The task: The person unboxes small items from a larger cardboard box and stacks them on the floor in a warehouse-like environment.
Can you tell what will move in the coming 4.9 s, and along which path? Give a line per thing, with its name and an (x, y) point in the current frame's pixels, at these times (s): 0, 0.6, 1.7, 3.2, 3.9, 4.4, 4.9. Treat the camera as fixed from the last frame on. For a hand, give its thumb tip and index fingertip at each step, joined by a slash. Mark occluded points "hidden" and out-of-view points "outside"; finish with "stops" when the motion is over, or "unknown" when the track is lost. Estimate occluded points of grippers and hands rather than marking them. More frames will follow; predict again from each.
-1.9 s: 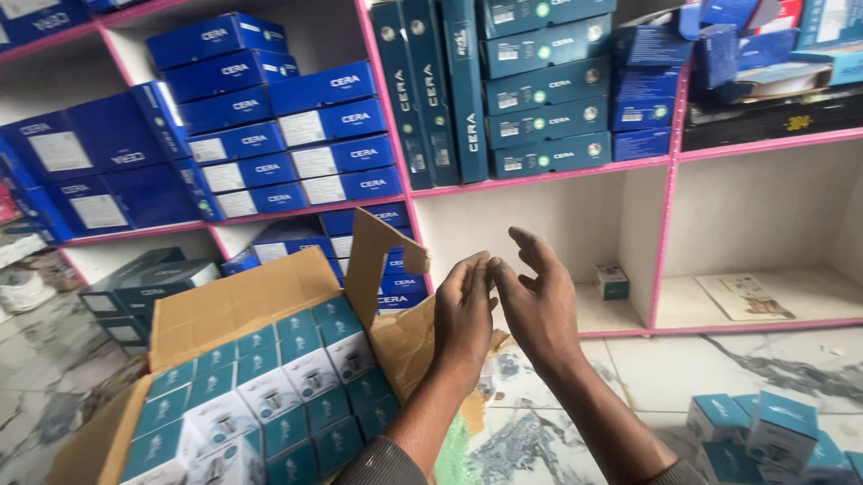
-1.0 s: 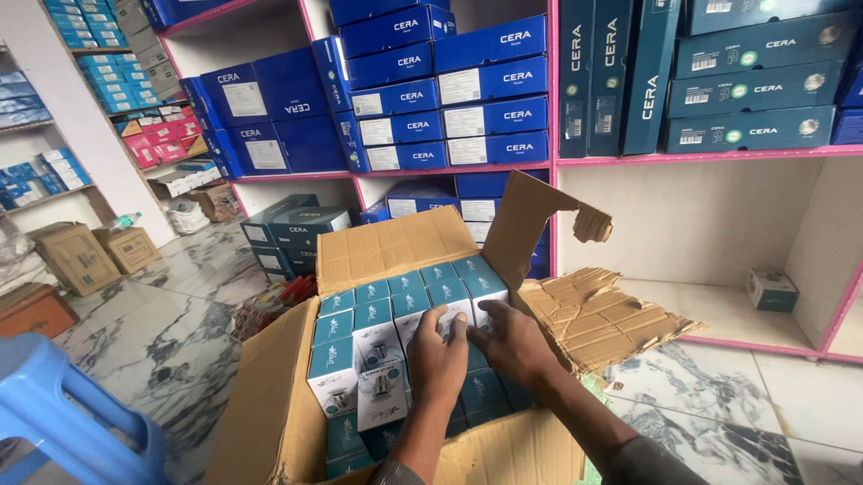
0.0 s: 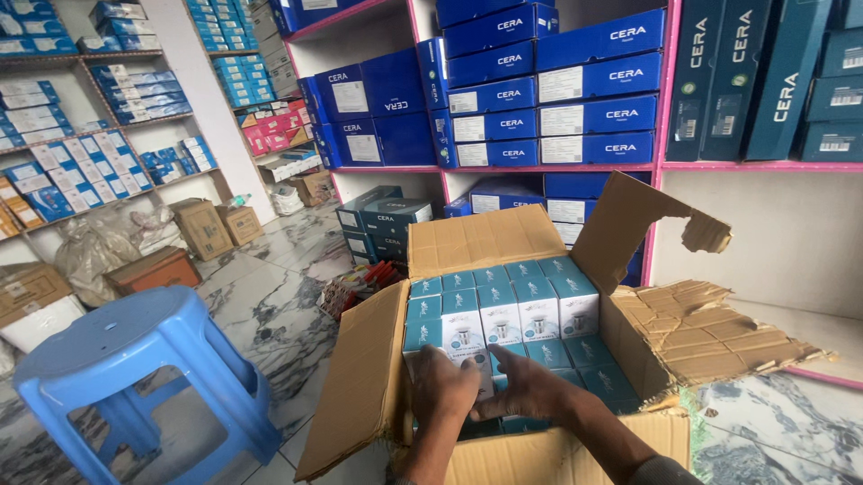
small teal and white box: (473, 376) (498, 366) (549, 301) outside outside outside outside
left hand: (469, 359)/(442, 359) (485, 352)/(474, 346) (534, 313)/(529, 272) outside outside outside outside
right hand: (476, 418)/(472, 358) (488, 387)/(498, 364) (567, 310)/(560, 261) outside outside outside outside

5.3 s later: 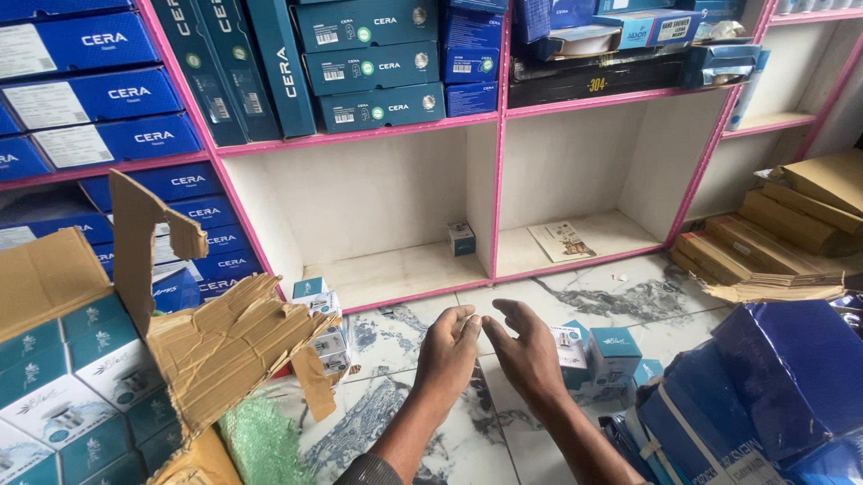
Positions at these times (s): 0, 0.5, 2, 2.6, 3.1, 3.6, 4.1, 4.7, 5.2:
left hand: (476, 318)/(476, 309) (416, 292)/(413, 284) outside outside outside outside outside outside outside
right hand: (483, 318)/(494, 300) (421, 289)/(435, 265) outside outside outside outside outside outside outside

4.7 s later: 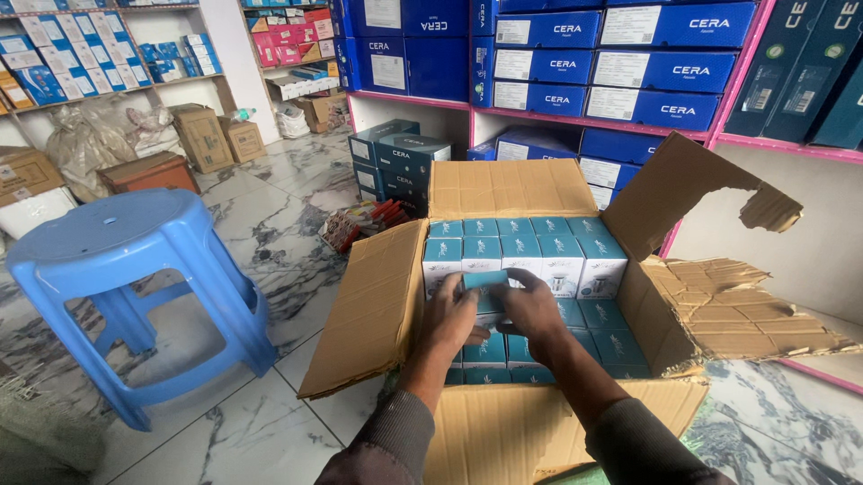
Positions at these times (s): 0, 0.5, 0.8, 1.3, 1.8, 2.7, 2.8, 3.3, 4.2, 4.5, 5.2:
small teal and white box: (485, 296) (488, 302) (484, 302) (500, 285) (665, 252) outside outside outside outside stops
left hand: (479, 290)/(476, 277) (476, 276)/(477, 277) (473, 269)/(473, 267) (489, 272)/(490, 255) (642, 240)/(640, 216) outside outside outside outside outside (730, 204)/(733, 226)
right hand: (483, 286)/(498, 267) (489, 281)/(493, 270) (491, 278)/(495, 269) (511, 265)/(519, 253) (682, 238)/(691, 210) outside outside outside outside outside (753, 207)/(748, 196)

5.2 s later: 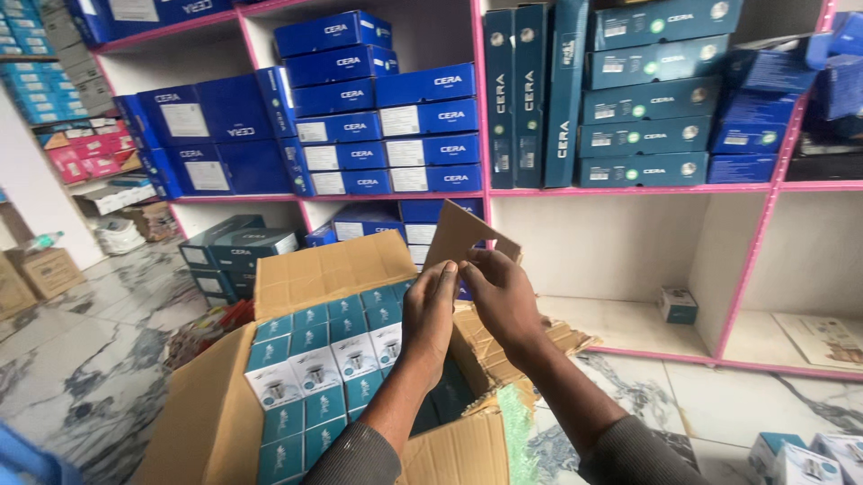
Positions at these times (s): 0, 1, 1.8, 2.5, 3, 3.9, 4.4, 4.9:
small teal and white box: (387, 334) (386, 319) (385, 332) (394, 367) (394, 357) (389, 360) (382, 351) (471, 288)
left hand: (452, 261)/(464, 276) (383, 339)/(378, 316) (379, 355)/(376, 337) (378, 386)/(378, 352) (379, 363)/(365, 346) (379, 372)/(371, 338) (368, 355)/(365, 323) (452, 289)/(452, 257)
right hand: (456, 264)/(463, 251) (392, 342)/(396, 319) (396, 352)/(391, 344) (406, 376)/(408, 347) (405, 350)/(401, 331) (395, 356)/(396, 332) (388, 350)/(385, 325) (483, 290)/(478, 262)

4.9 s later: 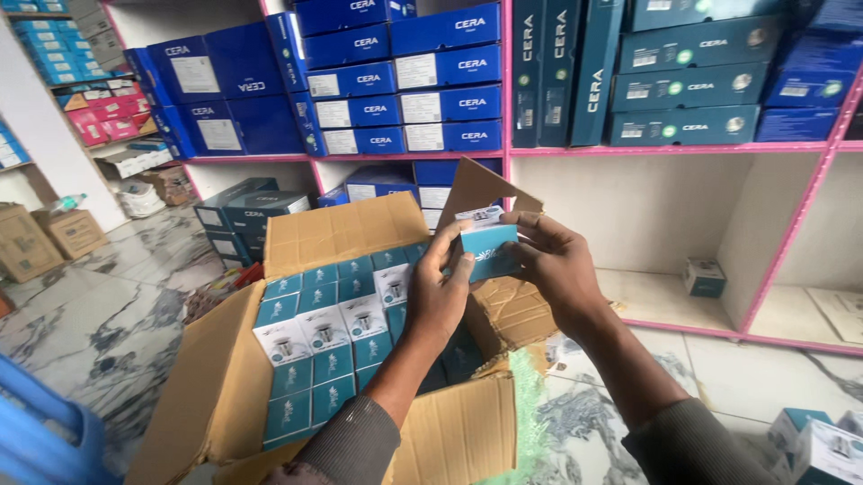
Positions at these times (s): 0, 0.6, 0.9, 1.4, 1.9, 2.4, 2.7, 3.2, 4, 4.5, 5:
small teal and white box: (487, 245) (709, 274) (779, 320) outside outside outside outside outside hidden hidden hidden
left hand: (466, 246)/(467, 212) (668, 280)/(678, 246) (739, 325)/(749, 291) (854, 396)/(841, 357) outside outside (827, 311)/(824, 295) (693, 219)/(679, 205) (430, 283)/(424, 255) (364, 315)/(354, 288) (355, 317)/(347, 292)
right hand: (500, 248)/(496, 217) (713, 284)/(715, 252) (781, 332)/(784, 297) outside outside outside (832, 311)/(845, 294) (696, 223)/(707, 203) (431, 280)/(448, 260) (386, 316)/(391, 291) (369, 320)/(375, 293)

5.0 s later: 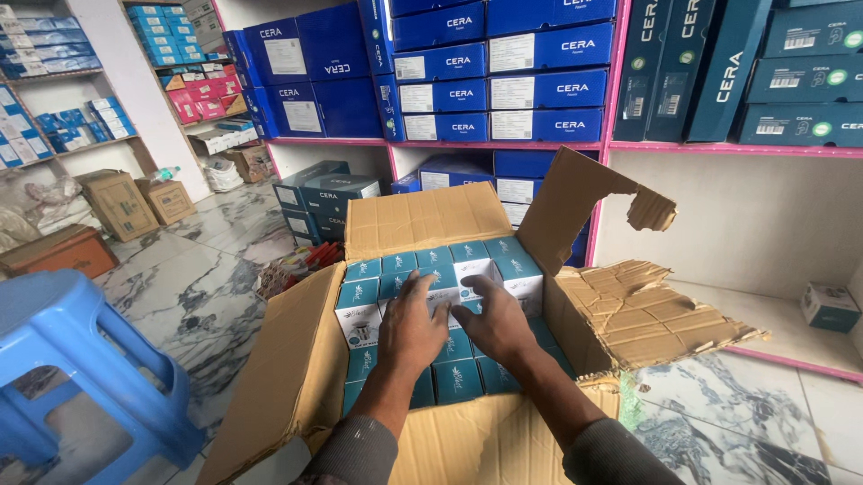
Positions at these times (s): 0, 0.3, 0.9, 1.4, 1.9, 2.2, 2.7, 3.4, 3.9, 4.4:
small teal and white box: (440, 286) (440, 286) (444, 298) (442, 294) (440, 292) (440, 290) (445, 300) (449, 324) (452, 321) (451, 317)
left hand: (444, 303)/(434, 276) (439, 300)/(430, 274) (437, 317)/(432, 303) (443, 327)/(435, 304) (433, 322)/(424, 283) (432, 317)/(424, 282) (431, 320)/(430, 312) (445, 332)/(433, 315) (438, 321)/(427, 332) (441, 315)/(435, 328)
right hand: (457, 308)/(462, 280) (454, 304)/(454, 275) (459, 326)/(453, 296) (460, 336)/(456, 313) (459, 330)/(454, 287) (454, 325)/(449, 282) (463, 331)/(459, 307) (473, 342)/(470, 317) (466, 312)/(458, 291) (478, 311)/(479, 292)

